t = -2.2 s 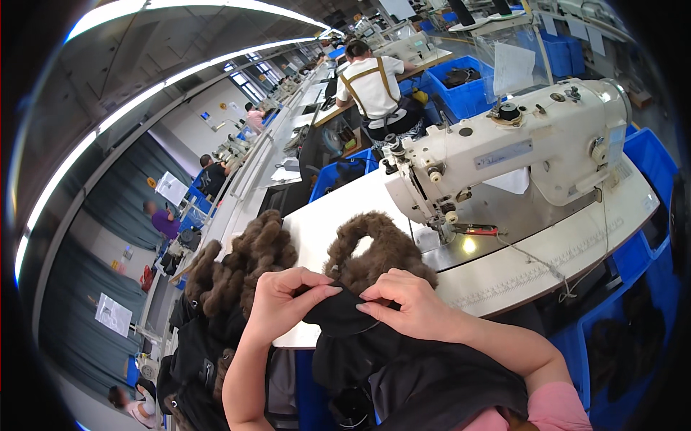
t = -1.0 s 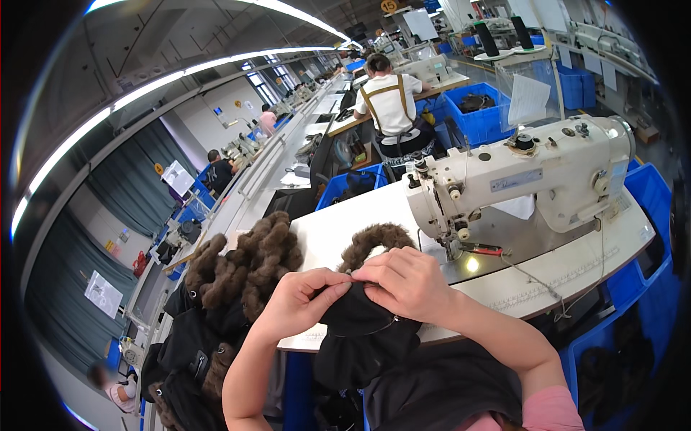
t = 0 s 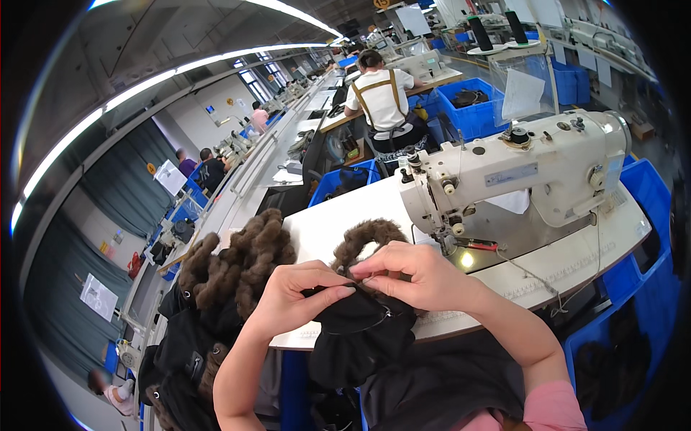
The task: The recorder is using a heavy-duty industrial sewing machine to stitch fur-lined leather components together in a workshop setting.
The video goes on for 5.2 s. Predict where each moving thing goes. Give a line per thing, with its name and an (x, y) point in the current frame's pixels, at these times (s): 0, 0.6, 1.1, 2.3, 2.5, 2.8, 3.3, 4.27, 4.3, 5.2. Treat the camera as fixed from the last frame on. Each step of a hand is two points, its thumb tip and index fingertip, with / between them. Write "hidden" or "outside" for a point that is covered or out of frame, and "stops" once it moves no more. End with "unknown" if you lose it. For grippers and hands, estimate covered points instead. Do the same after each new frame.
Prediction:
black fabric bag piece with brown fur trim: (362, 308) (369, 315) (347, 370) (410, 328) (411, 324) (413, 323) (419, 324) stops
left hand: (346, 293)/(349, 285) (328, 298)/(335, 292) (372, 284)/(374, 278) (430, 271)/(430, 260) (425, 257)/(425, 245) (372, 236)/(377, 231) (437, 275)/(442, 267) (436, 282)/(441, 274) (437, 282)/(443, 272) (440, 274)/(447, 265)
right hand: (374, 293)/(359, 273) (368, 325)/(365, 294) (375, 365)/(380, 371) (460, 294)/(449, 282) (461, 293)/(448, 280) (464, 293)/(448, 280) (460, 295)/(448, 282) (466, 291)/(453, 280) (466, 294)/(453, 283) (470, 296)/(455, 285)

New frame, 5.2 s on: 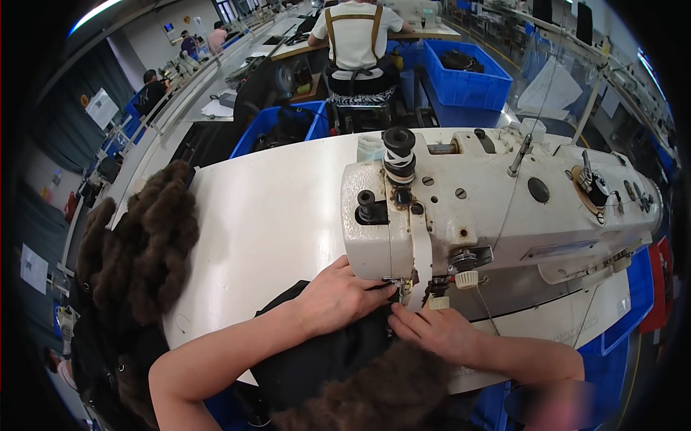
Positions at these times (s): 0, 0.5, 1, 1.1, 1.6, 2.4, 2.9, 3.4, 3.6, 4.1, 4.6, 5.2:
black fabric bag piece with brown fur trim: (348, 364) (349, 363) (326, 339) (331, 344) (327, 345) (331, 354) (334, 358) (332, 357) (332, 357) (327, 357) (317, 358) (294, 348)
left hand: (379, 304)/(392, 291) (368, 318)/(370, 301) (352, 320)/(325, 322) (374, 334)/(342, 331) (388, 313)/(386, 299) (387, 312)/(389, 297) (383, 311)/(385, 300) (380, 310)/(379, 292) (377, 330)/(372, 311) (357, 333)/(360, 320) (332, 323)/(345, 307) (327, 302)/(339, 293)
right hand: (413, 337)/(397, 320) (406, 337)/(390, 319) (401, 332)/(393, 315) (401, 336)/(395, 319) (407, 345)/(398, 325) (402, 346)/(399, 330) (401, 346)/(395, 325) (393, 332)/(389, 317) (399, 314)/(396, 300) (384, 337)/(366, 330) (372, 357)/(367, 330) (305, 430)/(304, 381)

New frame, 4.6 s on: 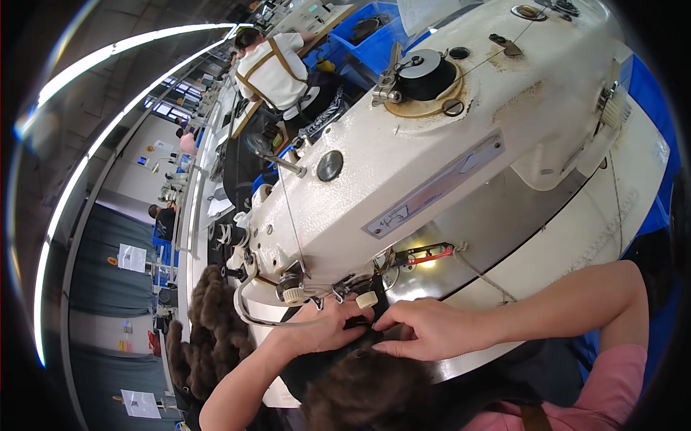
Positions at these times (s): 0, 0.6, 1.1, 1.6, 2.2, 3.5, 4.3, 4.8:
black fabric bag piece with brown fur trim: (351, 369) (327, 367) (330, 355) (361, 347) (399, 349) (348, 369) (325, 366) (339, 366)
left hand: (361, 334)/(369, 315) (349, 318)/(353, 307) (337, 302)/(345, 290) (373, 301)/(382, 285) (381, 313)/(388, 294) (350, 328)/(357, 308) (342, 326)/(351, 310) (358, 325)/(368, 308)
right hand: (383, 354)/(382, 329) outside/(336, 391) (359, 307)/(355, 301) (384, 290)/(387, 295) (408, 305)/(408, 289) (390, 360)/(379, 332) (359, 377)/(354, 330) (384, 349)/(377, 318)

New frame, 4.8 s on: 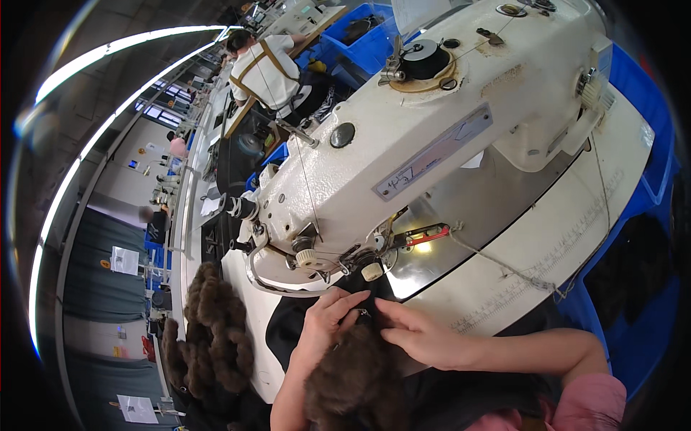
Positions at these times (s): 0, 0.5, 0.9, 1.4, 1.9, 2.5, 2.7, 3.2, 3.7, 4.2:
right hand: (385, 333)/(376, 303) (385, 329)/(374, 301) (386, 328)/(375, 301) (404, 301)/(404, 293) (379, 299)/(379, 311) (383, 299)/(386, 312) (388, 300)/(394, 316) (387, 300)/(394, 315) (383, 301)/(389, 315) (381, 299)/(386, 311)

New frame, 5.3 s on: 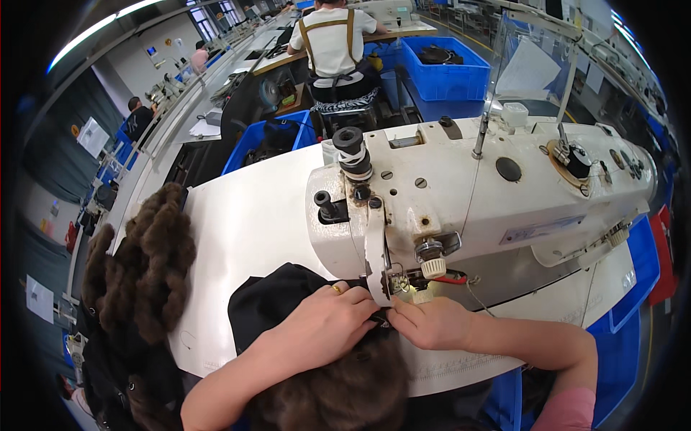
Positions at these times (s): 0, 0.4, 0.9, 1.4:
black fabric bag piece with brown fur trim: (318, 350) (327, 354) (329, 360) (329, 354)
left hand: (372, 325)/(379, 307) (371, 322)/(383, 297) (381, 324)/(384, 302) (383, 313)/(379, 301)
right hand: (407, 324)/(397, 313) (409, 333)/(398, 318) (416, 334)/(406, 320) (416, 323)/(398, 310)

